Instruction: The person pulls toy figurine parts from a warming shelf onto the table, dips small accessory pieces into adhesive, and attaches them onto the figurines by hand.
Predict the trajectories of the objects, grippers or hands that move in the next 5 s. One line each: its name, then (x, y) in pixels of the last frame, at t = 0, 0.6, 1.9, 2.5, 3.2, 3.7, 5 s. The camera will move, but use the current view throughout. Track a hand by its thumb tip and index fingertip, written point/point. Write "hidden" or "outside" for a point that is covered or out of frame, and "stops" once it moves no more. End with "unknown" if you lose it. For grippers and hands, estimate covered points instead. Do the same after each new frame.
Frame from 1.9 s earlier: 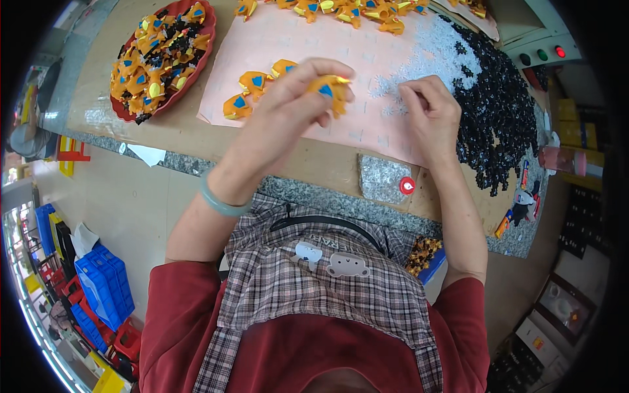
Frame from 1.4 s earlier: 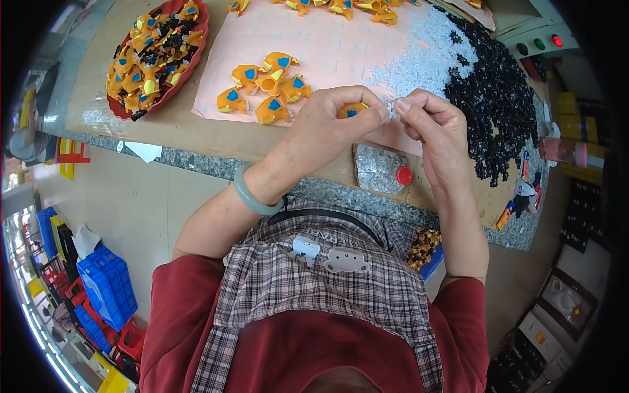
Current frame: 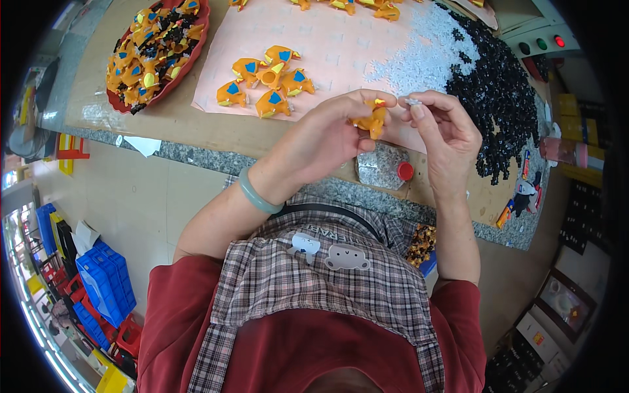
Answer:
orange dragon figurine with blue wings: (371, 119) (372, 125) hidden (314, 95) stops
orange dragon figurine with blue wings: hidden hidden hidden hidden (329, 5) (353, 110) (352, 130)
tiny pale blue accessory piece: (412, 101) (391, 119) hidden hidden hidden hidden hidden
tiny pale blue accessory piece: hidden hidden hidden hidden hidden (392, 107) (382, 126)
left hand: (372, 98)/(390, 102) (377, 113)/(393, 110) (327, 106)/(342, 83) (346, 9)/(349, 0) (330, 8)/outside (350, 106)/(365, 89) (380, 128)/(377, 136)
right hand: (415, 108)/(412, 96) (398, 126)/(395, 111) (404, 132)/(396, 111) (420, 121)/(414, 105) (394, 98)/(389, 86) (398, 109)/(395, 105) (389, 133)/(383, 122)

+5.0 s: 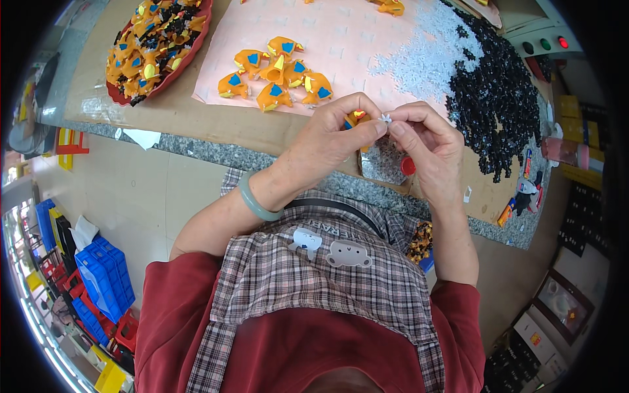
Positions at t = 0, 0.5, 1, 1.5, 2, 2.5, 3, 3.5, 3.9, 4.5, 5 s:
orange dragon figurine with blue wings: (356, 123) (374, 128) (374, 129) (369, 126) (244, 64) stops
orange dragon figurine with blue wings: hidden hidden hidden hidden hidden hidden outside (271, 3) (343, 103) (348, 115) (369, 114)
tiny pale blue accessory piece: hidden hidden hidden hidden hidden hidden hidden hidden (399, 97) (382, 117) (408, 114)
left hand: (384, 121)/(381, 129) (377, 130)/(393, 110) (377, 121)/(394, 113) (377, 121)/(390, 111) (248, 71)/(258, 44) outside (244, 1)/outside outside (345, 81)/(368, 82) (372, 110)/(373, 121) (374, 106)/(394, 107)
right hand: (393, 127)/(388, 115) (402, 125)/(399, 115) (399, 127)/(399, 117) (397, 129)/(396, 120) (399, 130)/(394, 112) (417, 126)/(410, 112) (399, 87)/(393, 76) (385, 70)/(379, 63) (407, 97)/(395, 88) (396, 123)/(388, 105) (408, 118)/(408, 107)

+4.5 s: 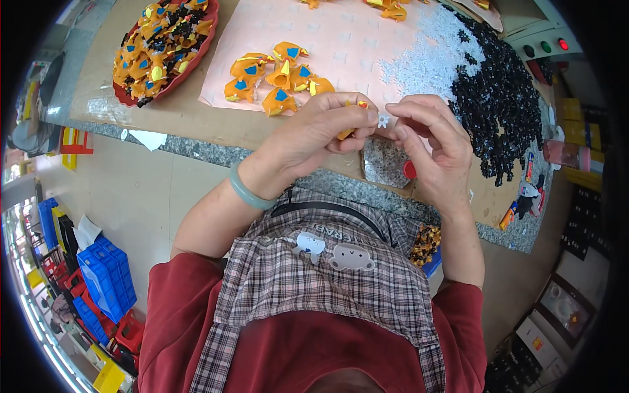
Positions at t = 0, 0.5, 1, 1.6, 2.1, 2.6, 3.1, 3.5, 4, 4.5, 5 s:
orange dragon figurine with blue wings: (352, 120) (372, 118) (374, 128) (373, 128) (348, 101) (296, 55) (253, 25) stops
orange dragon figurine with blue wings: hidden hidden hidden hidden (393, 11) (393, 11) (398, 11) (378, 11) (331, 17) (357, 100) (365, 120)
tiny pale blue accessory piece: (384, 121) (410, 118) (393, 123) hidden hidden hidden hidden hidden hidden hidden hidden
left hand: (375, 114)/(376, 125) (377, 111)/(396, 112) (376, 120)/(394, 108) (375, 116)/(391, 114) (359, 105)/(364, 90) (267, 53)/(270, 27) (388, 10)/(404, 2) (389, 3)/(399, 1) (338, 21)/(343, 1) (349, 95)/(369, 79) (357, 102)/(377, 96)
right hand: (398, 127)/(390, 109) (410, 122)/(410, 111) (400, 130)/(397, 118) (397, 128)/(395, 116) (396, 132)/(393, 116) (433, 116)/(429, 104) (432, 114)/(428, 103) (429, 107)/(424, 97) (414, 107)/(410, 98) (410, 110)/(412, 104) (416, 111)/(412, 104)

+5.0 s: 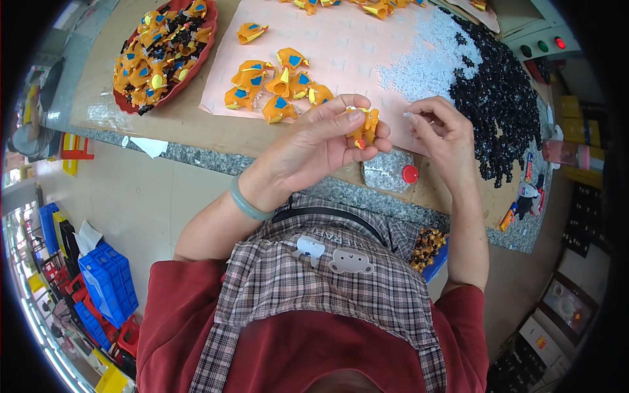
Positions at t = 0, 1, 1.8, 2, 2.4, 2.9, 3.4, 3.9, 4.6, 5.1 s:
orange dragon figurine with blue wings: (252, 32) (252, 32) (252, 32) (252, 32) (252, 32) (252, 32) (252, 32) (252, 32) (260, 22) hidden
orange dragon figurine with blue wings: (363, 127) (374, 138) (367, 134) (369, 133) (367, 130) (368, 132) (359, 119) (321, 88) (270, 53) (270, 53)
tiny pale blue accessory piece: (408, 116) (402, 129) hidden hidden hidden hidden hidden hidden hidden hidden
left hand: (355, 109)/(375, 102) (368, 137)/(381, 125) (379, 141)/(381, 126) (380, 138)/(381, 123) (377, 135)/(376, 122) (378, 130)/(380, 119) (368, 132)/(368, 114) (257, 58)/(263, 42) (267, 31)/(271, 1) (256, 39)/(274, 16)
right hand: (414, 116)/(410, 109) (405, 134)/(402, 120) (395, 139)/(391, 126) (397, 139)/(393, 124) (393, 138)/(390, 124) (391, 138)/(387, 120) (389, 141)/(383, 125) (401, 139)/(392, 127) (418, 133)/(409, 121) (422, 127)/(414, 117)

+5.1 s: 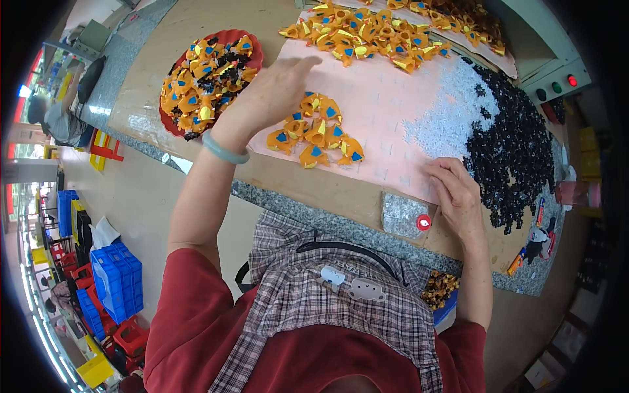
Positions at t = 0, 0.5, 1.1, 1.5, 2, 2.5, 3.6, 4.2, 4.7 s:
orange dragon figurine with blue wings: hidden (340, 58) (339, 56) (344, 108) (380, 174) (380, 174) (393, 185) (400, 191) (399, 192)
left hand: (297, 84)/(315, 65) (334, 57)/(347, 44) (346, 58)/(340, 47) (345, 114)/(360, 93) (400, 178)/(401, 176) (405, 176)/(406, 182) (400, 188)/(402, 176) (402, 193)/(407, 182) (402, 189)/(408, 181)
right hand: (439, 179)/(432, 169) (443, 170)/(438, 160) (440, 159)/(434, 148) (428, 163)/(426, 154) (420, 179)/(413, 173) (416, 181)/(409, 173) (412, 187)/(407, 176) (419, 184)/(415, 177) (419, 183)/(414, 174)

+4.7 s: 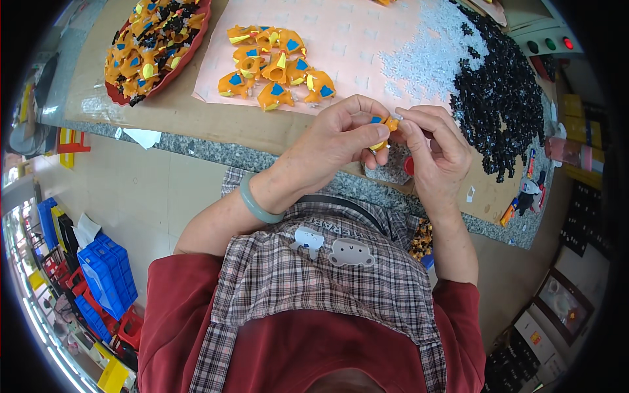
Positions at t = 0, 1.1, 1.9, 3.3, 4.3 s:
orange dragon figurine with blue wings: (382, 132) (375, 112) (312, 141) (307, 136) (278, 100)
left hand: (385, 128)/(392, 120) (393, 120)/(382, 112) (317, 125)/(326, 123) (317, 121)/(315, 118) (292, 118)/(285, 84)
right hand: (405, 121)/(399, 111) (393, 138)/(398, 110) (318, 128)/(309, 117) (306, 131)/(303, 117) (337, 94)/(317, 82)

